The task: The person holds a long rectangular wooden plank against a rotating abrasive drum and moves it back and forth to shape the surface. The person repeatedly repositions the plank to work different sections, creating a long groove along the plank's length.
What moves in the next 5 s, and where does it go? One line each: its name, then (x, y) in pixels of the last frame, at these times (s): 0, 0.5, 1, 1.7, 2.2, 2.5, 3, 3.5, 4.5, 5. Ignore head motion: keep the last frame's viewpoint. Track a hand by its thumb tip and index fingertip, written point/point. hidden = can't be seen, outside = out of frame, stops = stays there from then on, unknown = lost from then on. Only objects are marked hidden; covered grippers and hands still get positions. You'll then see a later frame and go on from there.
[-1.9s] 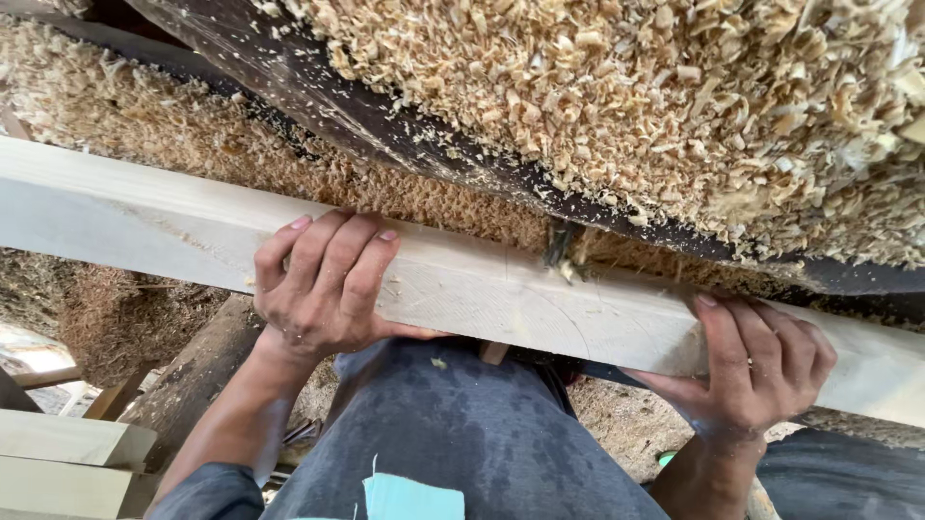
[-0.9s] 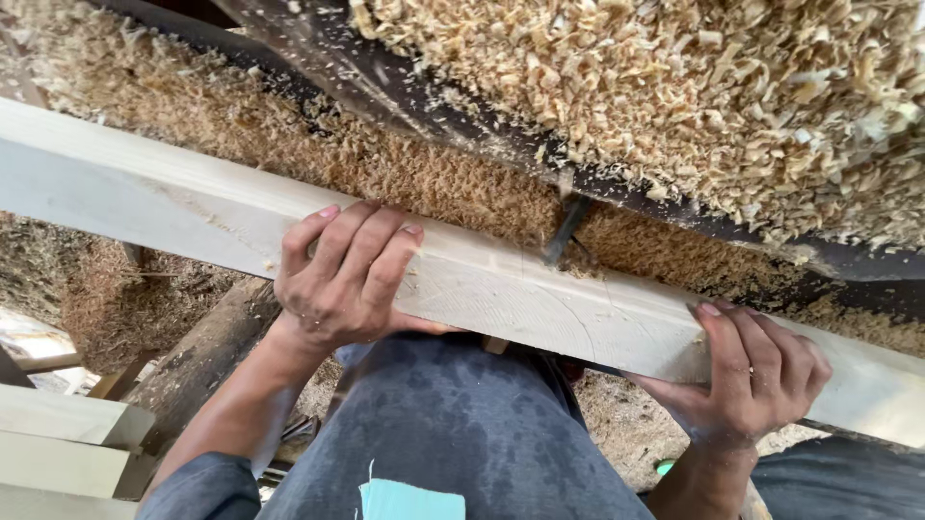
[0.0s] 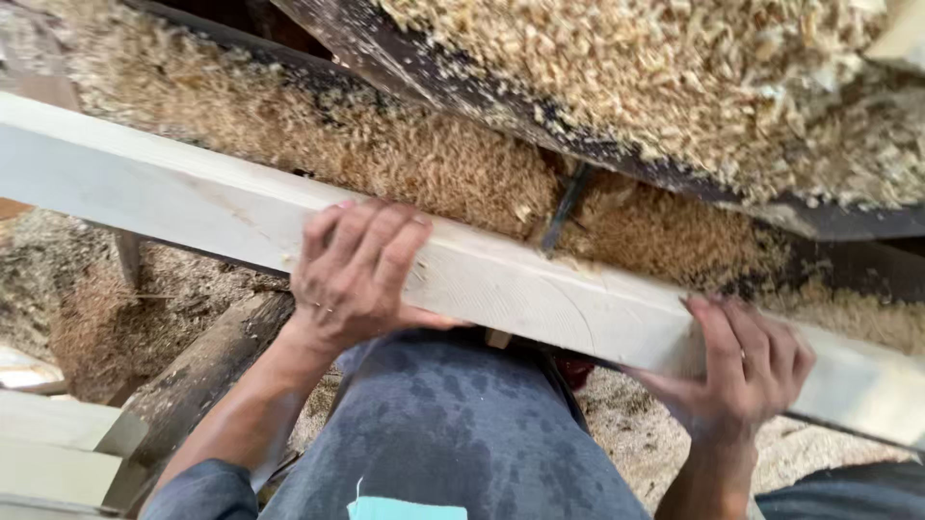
long pale wooden plank: (455, 273) (461, 254) (470, 238) (463, 261) (472, 254) (479, 250) (478, 246) (473, 261) (456, 262) (453, 203)
left hand: (465, 298)/(415, 204) (471, 294)/(427, 198) (480, 276)/(434, 184) (483, 309)/(431, 215) (486, 298)/(440, 200) (482, 286)/(441, 199) (492, 302)/(440, 207) (482, 282)/(438, 191) (476, 270)/(421, 172) (470, 270)/(411, 182)
right hand: (625, 331)/(697, 283) (638, 333)/(711, 284) (660, 328)/(731, 282) (633, 343)/(713, 296) (635, 331)/(716, 288) (647, 332)/(726, 289) (657, 329)/(740, 283) (635, 315)/(713, 266) (628, 301)/(710, 265) (619, 309)/(703, 267)

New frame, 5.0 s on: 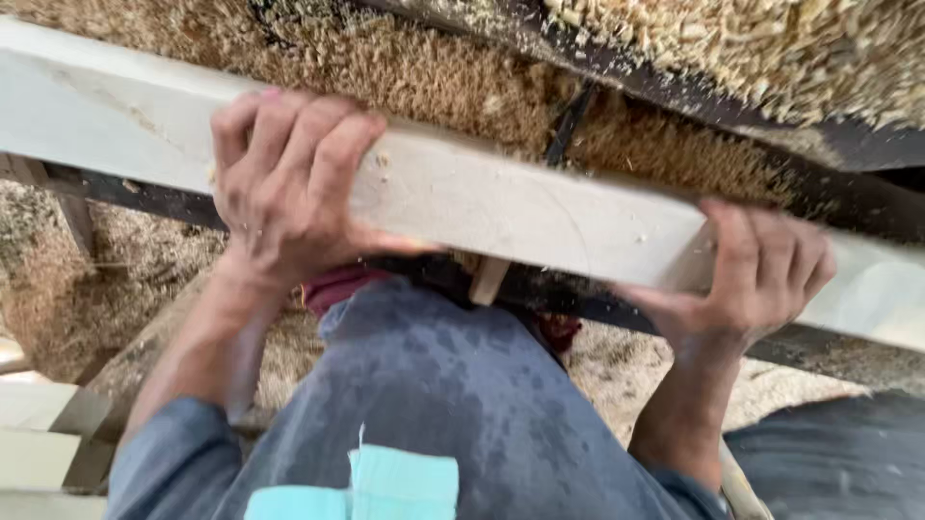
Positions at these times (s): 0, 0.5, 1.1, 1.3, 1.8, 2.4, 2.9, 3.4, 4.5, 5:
long pale wooden plank: (419, 188) (407, 229) (405, 192) (389, 230) (403, 231) (440, 229) (408, 222) (422, 213) (402, 206) (399, 192)
left hand: (442, 263)/(366, 170) (407, 245)/(338, 155) (407, 266)/(333, 167) (401, 267)/(332, 175) (415, 282)/(345, 188) (486, 285)/(435, 177) (438, 269)/(393, 170) (471, 262)/(422, 156) (430, 267)/(373, 157) (429, 244)/(374, 131)
right hand: (608, 290)/(697, 241) (607, 266)/(688, 221) (597, 281)/(692, 230) (578, 291)/(664, 235) (599, 314)/(685, 264) (622, 288)/(712, 250) (591, 284)/(682, 235) (612, 285)/(707, 234) (557, 276)/(663, 231) (564, 274)/(658, 225)

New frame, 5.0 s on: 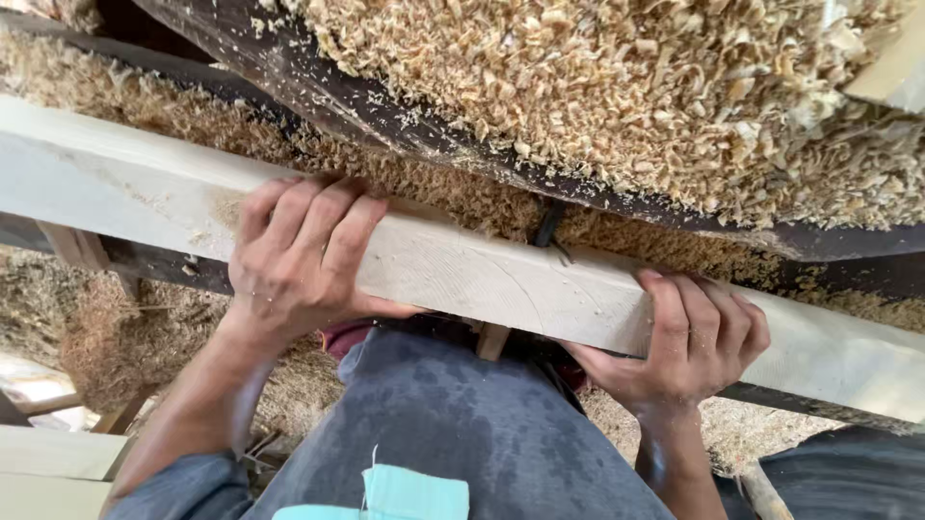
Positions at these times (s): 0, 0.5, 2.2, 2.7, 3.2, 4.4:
long pale wooden plank: (393, 254) (405, 268) (409, 320) (192, 292) (256, 304) (340, 288)
left hand: (420, 304)/(370, 202) (450, 323)/(399, 220) (398, 290)/(387, 293) (416, 358)/(346, 275) (330, 321)/(274, 264) (428, 355)/(387, 257)
right hand: (553, 329)/(641, 284) (595, 335)/(681, 293) (511, 397)/(566, 353) unknown

